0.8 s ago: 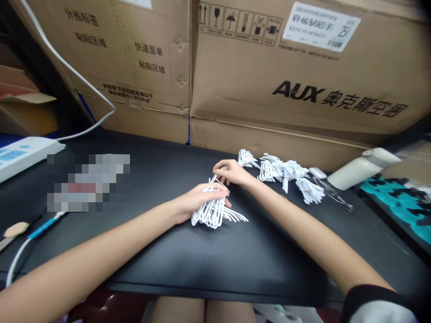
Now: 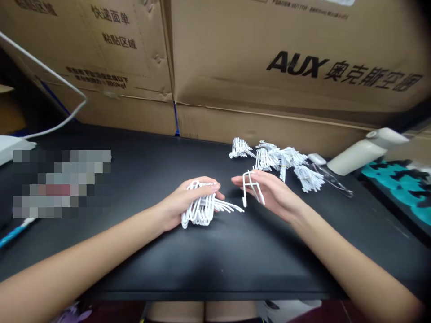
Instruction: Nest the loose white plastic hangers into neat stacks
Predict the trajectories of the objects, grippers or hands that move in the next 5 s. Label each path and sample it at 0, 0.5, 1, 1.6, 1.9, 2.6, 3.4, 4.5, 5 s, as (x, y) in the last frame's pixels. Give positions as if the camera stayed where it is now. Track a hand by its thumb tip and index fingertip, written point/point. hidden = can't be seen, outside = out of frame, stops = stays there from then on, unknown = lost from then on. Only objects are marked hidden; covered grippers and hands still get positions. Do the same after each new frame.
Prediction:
stack of white plastic hangers: (203, 205) (205, 212) (210, 217) (217, 225) (218, 223) (207, 210) (212, 216) (218, 205) (215, 204)
single white plastic hanger: (252, 187) (243, 212) (234, 217) (228, 223) hidden hidden hidden hidden hidden
left hand: (221, 187)/(219, 187) (227, 192)/(222, 194) (230, 199)/(227, 199) (231, 201)/(231, 201) (233, 202)/(231, 202) (227, 189)/(224, 188) (230, 196)/(232, 195) (219, 181)/(228, 178) (216, 180)/(226, 182)
right hand: (250, 174)/(249, 181) (240, 200)/(234, 193) (232, 205)/(232, 198) (228, 202)/(235, 202) (232, 197)/(236, 201) (222, 226)/(223, 197) (233, 222)/(224, 225) (235, 209)/(235, 202) (233, 212)/(231, 211)

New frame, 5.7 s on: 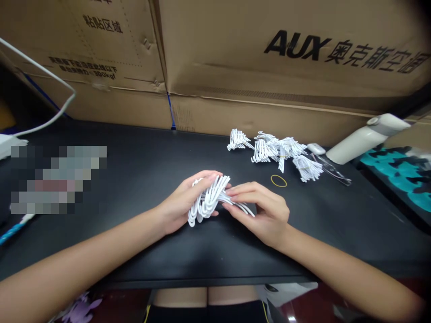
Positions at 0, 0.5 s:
left hand: (218, 175)/(223, 178) (225, 185)/(217, 180)

